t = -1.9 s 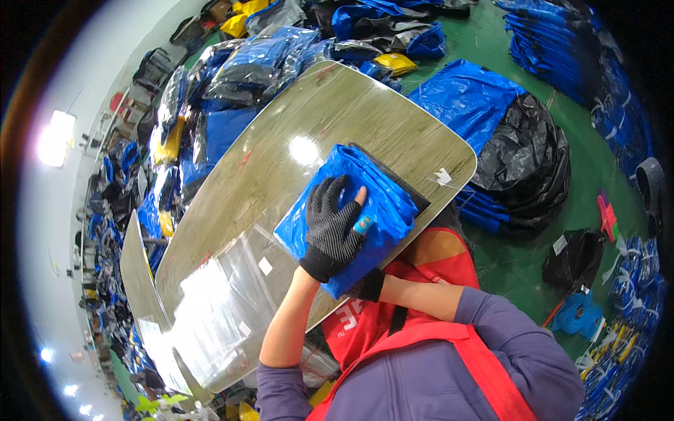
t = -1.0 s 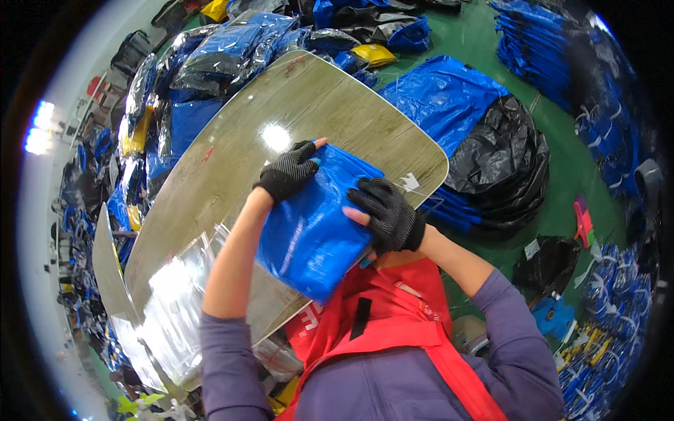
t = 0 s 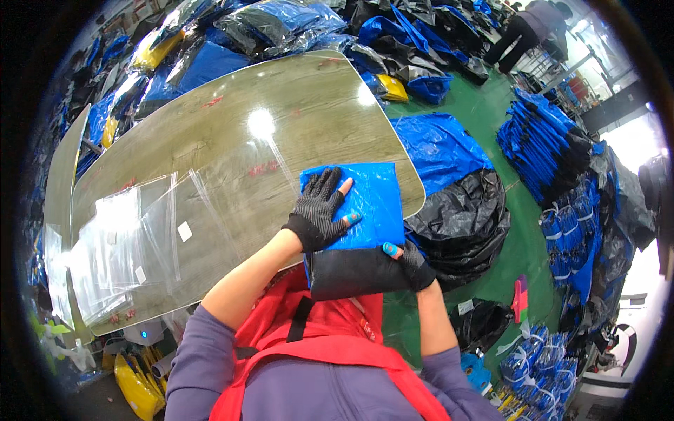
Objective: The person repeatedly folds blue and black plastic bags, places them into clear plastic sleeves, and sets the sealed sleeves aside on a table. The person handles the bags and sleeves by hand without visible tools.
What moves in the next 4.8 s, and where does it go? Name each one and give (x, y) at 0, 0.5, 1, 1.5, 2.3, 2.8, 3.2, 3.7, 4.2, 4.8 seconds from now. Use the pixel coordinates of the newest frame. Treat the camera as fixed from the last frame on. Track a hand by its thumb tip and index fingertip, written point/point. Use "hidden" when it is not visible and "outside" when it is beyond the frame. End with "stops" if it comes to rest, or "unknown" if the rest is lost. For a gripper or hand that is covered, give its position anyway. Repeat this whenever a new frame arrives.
blue and black plastic bag: (355, 229) (374, 228) (369, 239) (262, 286) (274, 281) (278, 287) (302, 285) (306, 284) (296, 290) (296, 293)
clear plastic sleeve: (168, 232) (215, 203) (216, 205) (207, 195) (209, 195) (244, 211) (282, 211) (292, 216) (287, 232) (295, 254)
left hand: (352, 215)/(348, 179) (270, 241)/(266, 224) (270, 224)/(264, 219) (233, 241)/(230, 234) (245, 257)/(237, 242) (244, 272)/(233, 246) (263, 305)/(259, 289) (248, 301)/(249, 297) (274, 338)/(264, 297) (272, 321)/(258, 278)
right hand: (385, 246)/(380, 230) (408, 243)/(404, 227) (409, 236)/(402, 220) (309, 241)/(311, 233) (305, 228)/(308, 221) (300, 257)/(304, 232) (336, 283)/(336, 278) (336, 318)/(338, 295) (330, 340)/(332, 303) (331, 324)/(317, 288)

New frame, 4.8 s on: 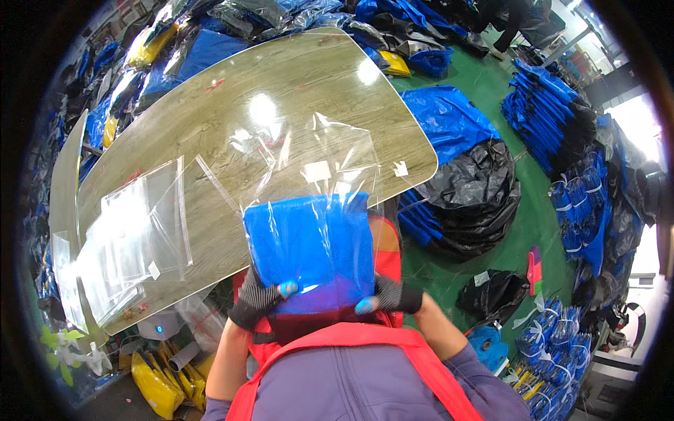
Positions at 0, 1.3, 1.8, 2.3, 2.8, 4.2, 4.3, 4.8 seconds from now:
blue and black plastic bag: (314, 265) (316, 265) (322, 268) (306, 225) (302, 271) (293, 261) (289, 256) (288, 271)
clear plastic sleeve: (313, 216) (315, 248) (322, 264) (308, 242) (304, 283) (292, 263) (289, 258) (288, 268)
left hand: (290, 297)/(272, 255) (268, 270)/(266, 243) (294, 294)/(282, 262) (247, 232)/(226, 193) (279, 256)/(264, 217) (223, 212)/(231, 211) (216, 198)/(223, 201) (205, 195)/(213, 201)
right hand: (352, 294)/(335, 259) (351, 260)/(352, 242) (363, 277)/(360, 256) (346, 170)/(357, 121) (310, 262)/(316, 198) (341, 176)/(342, 173) (341, 158)/(342, 159) (331, 175)/(331, 166)

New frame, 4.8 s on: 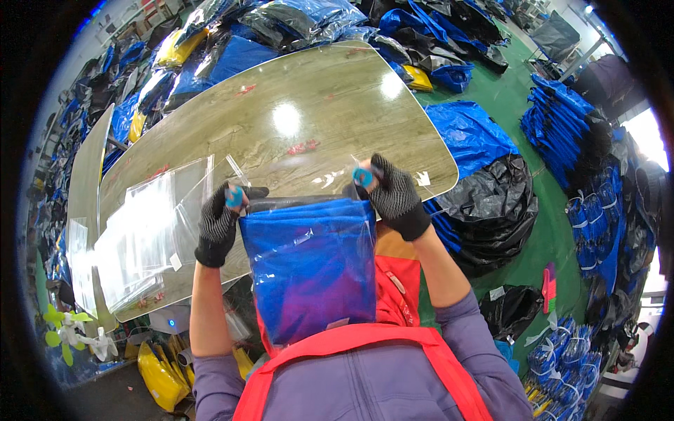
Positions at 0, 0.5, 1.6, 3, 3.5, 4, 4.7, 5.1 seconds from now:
blue and black plastic bag: (313, 268) (346, 224) (328, 257) (310, 263) (225, 15) (249, 20) stops
clear plastic sleeve: (313, 265) (348, 201) (327, 240) (310, 263) (225, 15) (249, 20) stops
blue and black plastic bag: (484, 166) (484, 166) (484, 166) (484, 166) (480, 171) (524, 113) (325, 177) (304, 188)
left hand: (238, 190)/(244, 197) (276, 142)/(260, 116) (241, 163)/(256, 159) (255, 203)/(238, 180) (160, 78)/(184, 70) (223, 129)/(255, 127) (133, 189)/(149, 183) (159, 244)/(155, 254)
right hand: (359, 180)/(359, 172) (316, 125)/(302, 128) (259, 154)/(259, 150) (340, 224)/(324, 193) (455, 198)/(464, 194) (554, 161)/(552, 143) (442, 133)/(459, 129) (458, 95)/(453, 98)

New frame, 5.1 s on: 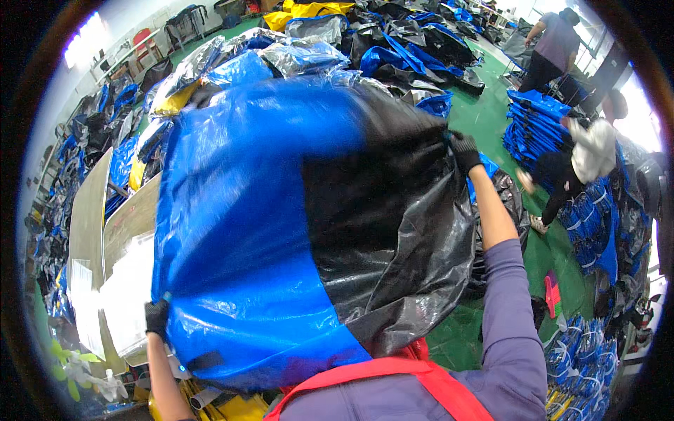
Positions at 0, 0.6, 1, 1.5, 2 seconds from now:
blue and black plastic bag: (311, 237) (294, 227) (321, 210) (319, 214) (303, 202)
left hand: (169, 293)/(165, 302) (322, 262)/(320, 231) (408, 287)/(411, 262) (199, 161)/(188, 154) (188, 203)/(190, 192)
right hand: (441, 132)/(437, 134) (373, 138)/(373, 116) (349, 75)/(358, 71) (389, 162)/(389, 136) (359, 158)/(360, 133)

